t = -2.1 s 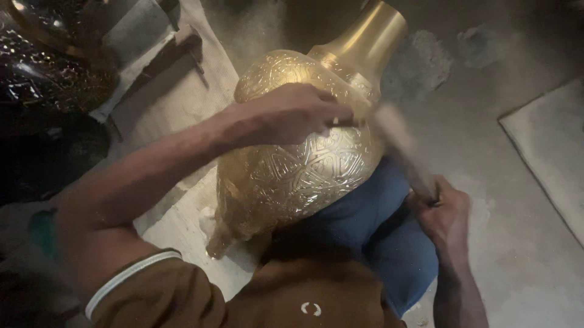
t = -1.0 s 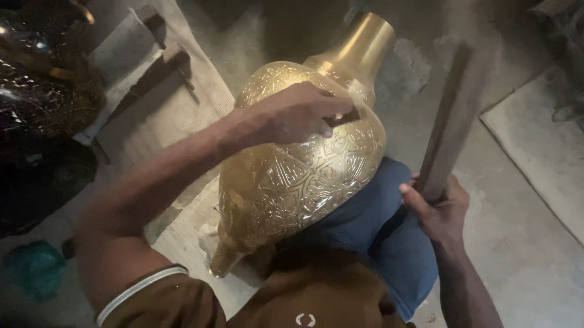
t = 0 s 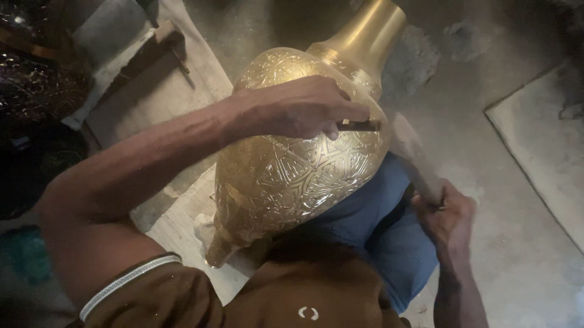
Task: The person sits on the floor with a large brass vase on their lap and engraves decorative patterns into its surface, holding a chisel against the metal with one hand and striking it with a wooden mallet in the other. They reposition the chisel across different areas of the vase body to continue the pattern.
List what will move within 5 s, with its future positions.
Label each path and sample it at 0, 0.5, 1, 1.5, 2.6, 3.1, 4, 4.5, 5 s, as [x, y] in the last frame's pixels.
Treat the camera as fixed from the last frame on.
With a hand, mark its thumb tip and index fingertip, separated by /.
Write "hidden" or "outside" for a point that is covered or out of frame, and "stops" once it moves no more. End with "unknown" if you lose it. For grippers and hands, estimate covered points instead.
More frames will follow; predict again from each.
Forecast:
small metal chisel: [357, 126] [357, 124] [356, 122] [355, 120] [347, 95] [351, 109] stops
wooden stick mallet: [419, 162] [420, 159] [434, 153] [473, 149] [451, 125] [498, 132] [457, 142] [456, 130] [437, 142]
left hand: [341, 131]/[372, 122] [341, 134]/[373, 121] [346, 133]/[377, 120] [342, 132]/[376, 114] [338, 113]/[354, 92] [338, 113]/[359, 106] [338, 110]/[344, 106] [338, 113]/[357, 101] [331, 113]/[352, 103]
right hand: [413, 190]/[423, 185] [417, 192]/[426, 187] [420, 189]/[428, 182] [419, 185]/[430, 179] [412, 187]/[428, 184] [423, 176]/[435, 172] [430, 180]/[441, 166] [423, 175]/[436, 164] [421, 175]/[432, 172]

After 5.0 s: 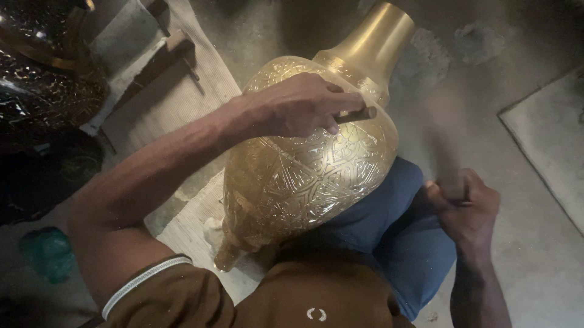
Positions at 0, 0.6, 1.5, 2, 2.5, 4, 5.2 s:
small metal chisel: [354, 116] [352, 113] [365, 136] [366, 134] [367, 133] [368, 130] [371, 127]
wooden stick mallet: [445, 150] [417, 146] [486, 167] [494, 173] [428, 171] [423, 168] [432, 168]
left hand: [336, 122]/[357, 112] [341, 122]/[351, 112] [351, 141]/[377, 133] [353, 141]/[382, 133] [351, 138]/[382, 130] [354, 138]/[387, 128] [356, 134]/[382, 125]
right hand: [429, 184]/[440, 181] [433, 188]/[443, 179] [417, 202]/[423, 194] [425, 201]/[431, 195] [423, 199]/[433, 196] stops

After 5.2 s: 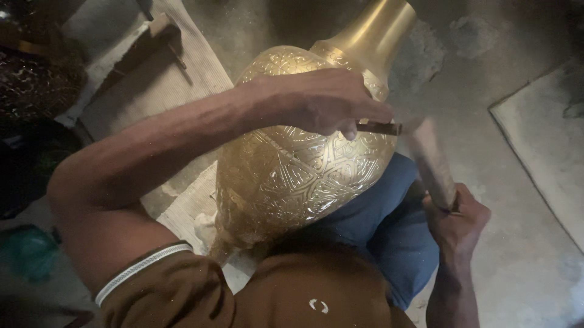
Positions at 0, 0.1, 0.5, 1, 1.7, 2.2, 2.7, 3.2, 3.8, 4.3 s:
small metal chisel: [376, 128] [374, 129] [373, 130] [373, 130] [375, 129] [361, 78] [360, 95] stops
wooden stick mallet: [432, 167] [496, 173] [456, 177] [479, 178] [498, 181] [464, 144] [470, 136] [492, 99] [408, 99] [400, 101]
left hand: [360, 135]/[387, 125] [357, 137]/[387, 125] [359, 137]/[393, 127] [361, 132]/[387, 129] [362, 126]/[398, 129] [357, 102]/[372, 73] [350, 115]/[363, 90] [352, 112]/[366, 88] [352, 111]/[360, 92] [355, 115]/[372, 90]
right hand: [422, 195]/[432, 191] [421, 194]/[430, 193] [418, 193]/[428, 193] [420, 194]/[430, 191] [417, 193]/[425, 191] [412, 198]/[422, 195] [412, 196]/[426, 184] [444, 168]/[454, 145] [445, 175]/[443, 151] [425, 173]/[435, 149]

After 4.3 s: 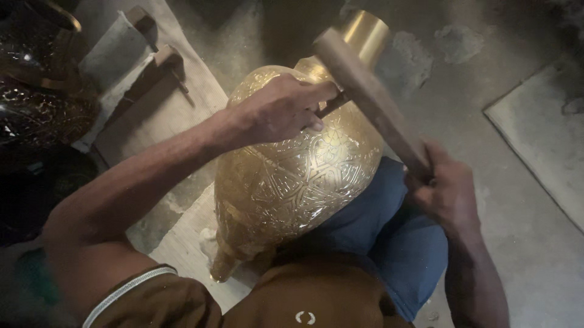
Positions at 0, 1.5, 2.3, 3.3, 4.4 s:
small metal chisel: [330, 106] [330, 115] [329, 117] [342, 121] [340, 123]
wooden stick mallet: [375, 107] [371, 120] [379, 124] [486, 109] [376, 123]
left hand: [326, 121]/[339, 97] [324, 125]/[342, 110] [318, 130]/[338, 115] [331, 131]/[343, 119] [333, 127]/[352, 120]
right hand: [404, 173]/[413, 149] [391, 177]/[410, 157] [392, 183]/[407, 162] [400, 186]/[419, 168] [395, 183]/[414, 163]

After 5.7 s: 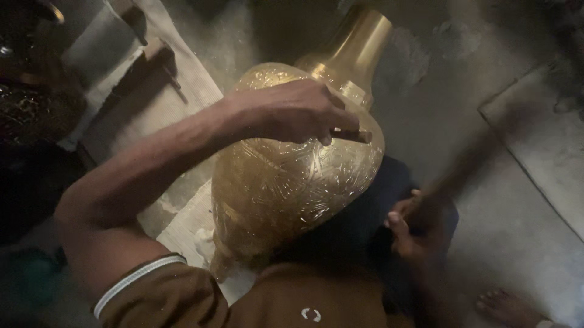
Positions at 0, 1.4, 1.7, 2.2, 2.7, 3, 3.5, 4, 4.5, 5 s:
small metal chisel: [349, 136] [346, 126] [343, 137] [342, 129] [342, 123] [291, 105] [249, 147] [245, 176] [260, 176] [282, 178]
wooden stick mallet: [465, 167] [390, 138] [419, 145] [392, 140] [396, 136] [432, 150] [421, 160] [406, 169] [435, 187] [370, 148]
left hand: [342, 138]/[357, 134] [335, 129]/[354, 124] [332, 141]/[351, 137] [328, 136]/[358, 126] [328, 131]/[351, 120] [298, 123]/[298, 98] [267, 158]/[251, 142] [260, 182]/[248, 165] [277, 182]/[267, 168] [293, 185]/[285, 162]
right hand: [391, 210]/[409, 200] [389, 206]/[411, 192] [392, 208]/[413, 186] [384, 209]/[408, 188] [383, 206]/[407, 181] [392, 213]/[406, 199] [386, 225]/[403, 209] [379, 238]/[392, 217] [381, 245]/[400, 225] [404, 219]/[423, 208]

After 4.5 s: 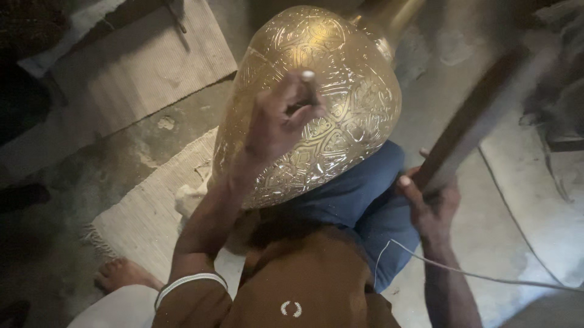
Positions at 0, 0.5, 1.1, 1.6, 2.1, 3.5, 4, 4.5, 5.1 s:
small metal chisel: [309, 90] [328, 97] [326, 97] [324, 94] [322, 95] [315, 95] [313, 90] [304, 89] [307, 88]
wooden stick mallet: [470, 123] [420, 78] [374, 89] [447, 58] [434, 58] [353, 75] [408, 51] [417, 45] [360, 48]
left hand: [325, 99]/[319, 81] [335, 110]/[339, 77] [332, 107]/[333, 78] [327, 105]/[328, 74] [329, 107]/[324, 82] [327, 100]/[319, 75] [322, 101]/[317, 72] [316, 98]/[307, 80] [317, 97]/[309, 78]
right hand: [406, 181]/[425, 165] [440, 149]/[461, 137] [471, 123]/[462, 123] [446, 128]/[466, 106] [495, 106]/[468, 100] [461, 91]/[456, 99] [427, 113]/[452, 89] [426, 101]/[448, 74] [432, 117]/[436, 94]

